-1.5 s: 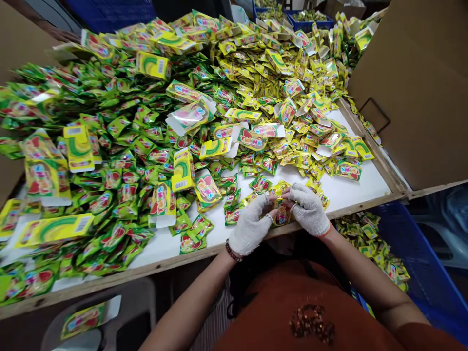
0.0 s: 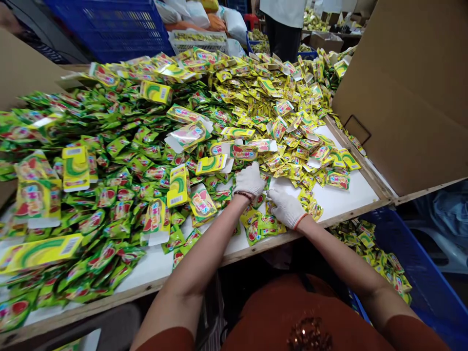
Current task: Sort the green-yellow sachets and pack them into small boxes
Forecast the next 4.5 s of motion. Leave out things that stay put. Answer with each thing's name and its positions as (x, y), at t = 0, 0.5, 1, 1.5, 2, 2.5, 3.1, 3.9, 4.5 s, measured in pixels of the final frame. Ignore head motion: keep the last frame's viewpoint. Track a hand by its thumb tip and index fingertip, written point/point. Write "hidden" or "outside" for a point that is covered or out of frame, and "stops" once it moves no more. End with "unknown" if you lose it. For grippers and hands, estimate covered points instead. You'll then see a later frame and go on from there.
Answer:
small yellow-green watermelon box: (211, 164) (211, 164) (211, 164) (211, 164) (211, 164) (211, 164) (213, 164) (264, 205) (265, 207)
bunch of green sachets: hidden (264, 192) (271, 194) (270, 197) (268, 205) hidden hidden hidden hidden
left hand: (264, 181)/(260, 172) (262, 196)/(252, 199) (272, 205)/(268, 202) (268, 202)/(267, 199) (268, 203)/(267, 206) (275, 208)/(273, 205) (209, 183)/(215, 170) (270, 211)/(258, 199) (283, 222)/(276, 205)
right hand: (273, 207)/(266, 200) (283, 198)/(287, 200) (280, 198)/(280, 199) (279, 196)/(280, 199) (284, 208)/(276, 198) (279, 205)/(276, 196) (289, 208)/(280, 205) (285, 189)/(286, 182) (283, 196)/(284, 191)

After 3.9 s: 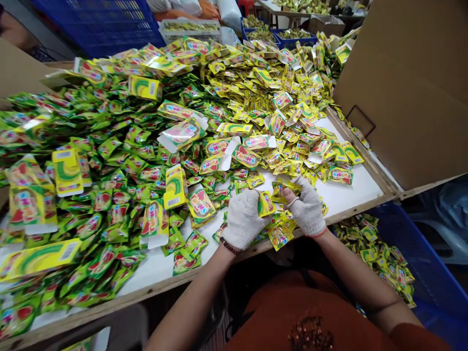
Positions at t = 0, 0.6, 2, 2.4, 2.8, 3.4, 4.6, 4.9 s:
small yellow-green watermelon box: (265, 204) (266, 207) (274, 213) (274, 212) (276, 210) (285, 208) (284, 214) (284, 214)
bunch of yellow sachets: (285, 189) (284, 200) (288, 205) (286, 205) hidden hidden hidden hidden
left hand: (270, 210)/(258, 198) (284, 223)/(277, 204) (270, 221)/(272, 199) (268, 218)/(272, 194) (276, 212)/(271, 192) (280, 210)/(274, 195) (278, 214)/(281, 198) (279, 213)/(286, 205)
right hand: (285, 188)/(286, 180) (283, 196)/(284, 190) (285, 205)/(285, 207) (287, 205)/(291, 211) (281, 212)/(279, 217) (293, 201)/(292, 195) (290, 205)/(286, 211) (299, 210)/(281, 210)

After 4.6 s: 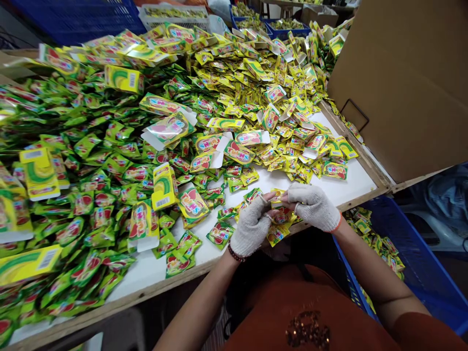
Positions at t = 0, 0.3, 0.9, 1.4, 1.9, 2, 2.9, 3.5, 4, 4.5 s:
small yellow-green watermelon box: (279, 212) (279, 211) (268, 208) (255, 219) (394, 262) hidden hidden hidden hidden hidden
small stack of yellow and green sachets: hidden hidden hidden hidden hidden hidden (278, 188) (279, 188) (278, 189) (287, 193)
left hand: (273, 212)/(276, 195) (274, 210)/(280, 202) (266, 199)/(261, 189) (258, 208)/(252, 203) (251, 203)/(249, 199) (250, 200)/(249, 198) (264, 189)/(253, 192) (272, 189)/(267, 190) (274, 191)/(264, 194) (286, 243)/(279, 201)
right hand: (285, 202)/(281, 208) (294, 207)/(275, 207) (289, 196)/(286, 190) (283, 204)/(279, 199) (345, 225)/(357, 235) (345, 223)/(354, 232) (280, 188)/(280, 186) (278, 185)/(278, 183) (276, 188)/(278, 183) (285, 191)/(286, 189)

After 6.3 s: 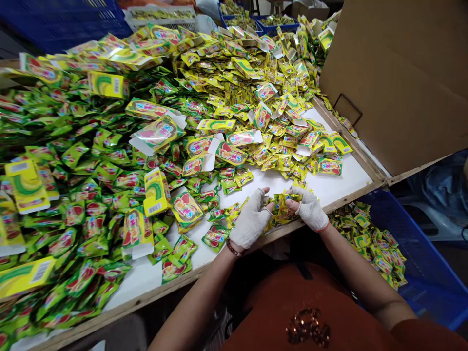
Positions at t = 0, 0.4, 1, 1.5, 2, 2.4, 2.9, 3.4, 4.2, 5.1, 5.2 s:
left hand: (274, 204)/(272, 190) (279, 203)/(277, 205) (269, 199)/(262, 211) (266, 199)/(270, 201) (265, 198)/(260, 203) (265, 198)/(261, 204) (266, 198)/(264, 202) (264, 197)/(263, 193) (260, 197)/(261, 193) (268, 207)/(271, 212) (268, 209)/(270, 214)
right hand: (284, 202)/(284, 198) (290, 195)/(289, 191) (291, 192)/(290, 188) (289, 192)/(288, 188) (289, 192)/(288, 188) (287, 193)/(288, 189) (286, 193)/(287, 189) (286, 192)/(286, 188) (296, 194)/(294, 180) (272, 204)/(275, 212) (272, 205)/(274, 213)

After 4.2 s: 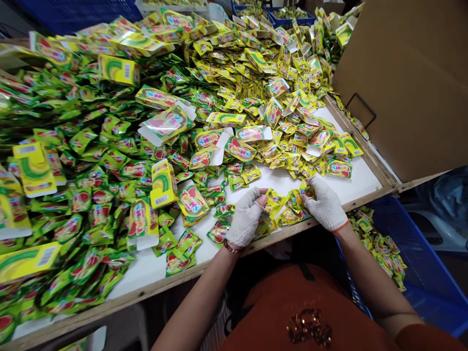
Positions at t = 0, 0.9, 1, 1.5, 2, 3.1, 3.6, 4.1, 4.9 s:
left hand: (268, 196)/(269, 192) (276, 206)/(278, 212) (275, 209)/(276, 213) (280, 206)/(278, 203) (277, 207)/(277, 204) (273, 212)/(277, 198) (267, 213)/(276, 200) (273, 209)/(276, 203) (269, 214)/(279, 199)
right hand: (303, 194)/(303, 180) (280, 204)/(282, 212) (280, 204)/(281, 213) (274, 194)/(283, 206) (292, 185)/(288, 197) (287, 199)/(287, 208) (283, 206)/(278, 209) (291, 205)/(282, 207) (289, 209)/(277, 210)

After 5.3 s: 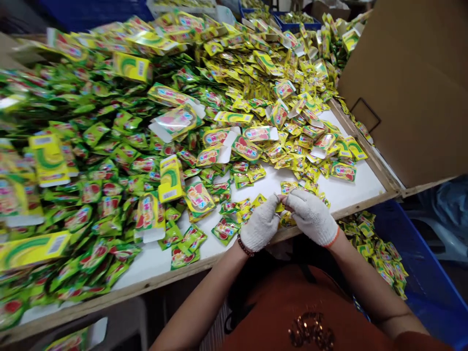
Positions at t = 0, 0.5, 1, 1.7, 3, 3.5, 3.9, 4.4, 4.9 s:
yellow candy sachet: (281, 204) (283, 203) (285, 203) (277, 203) (287, 202) (284, 203) (267, 191) (261, 197) (284, 272)
left hand: (275, 214)/(286, 197) (277, 214)/(288, 195) (276, 212)/(287, 199) (272, 211)/(282, 199) (284, 211)/(290, 209) (271, 208)/(285, 195) (270, 190)/(271, 187) (266, 198)/(265, 197) (286, 274)/(282, 270)
right hand: (292, 206)/(282, 207) (295, 209)/(280, 206) (295, 201)/(288, 203) (292, 208)/(281, 206) (285, 193)/(281, 190) (290, 190)/(282, 189) (293, 189)/(283, 190) (293, 188)/(285, 189) (289, 203)/(292, 206)

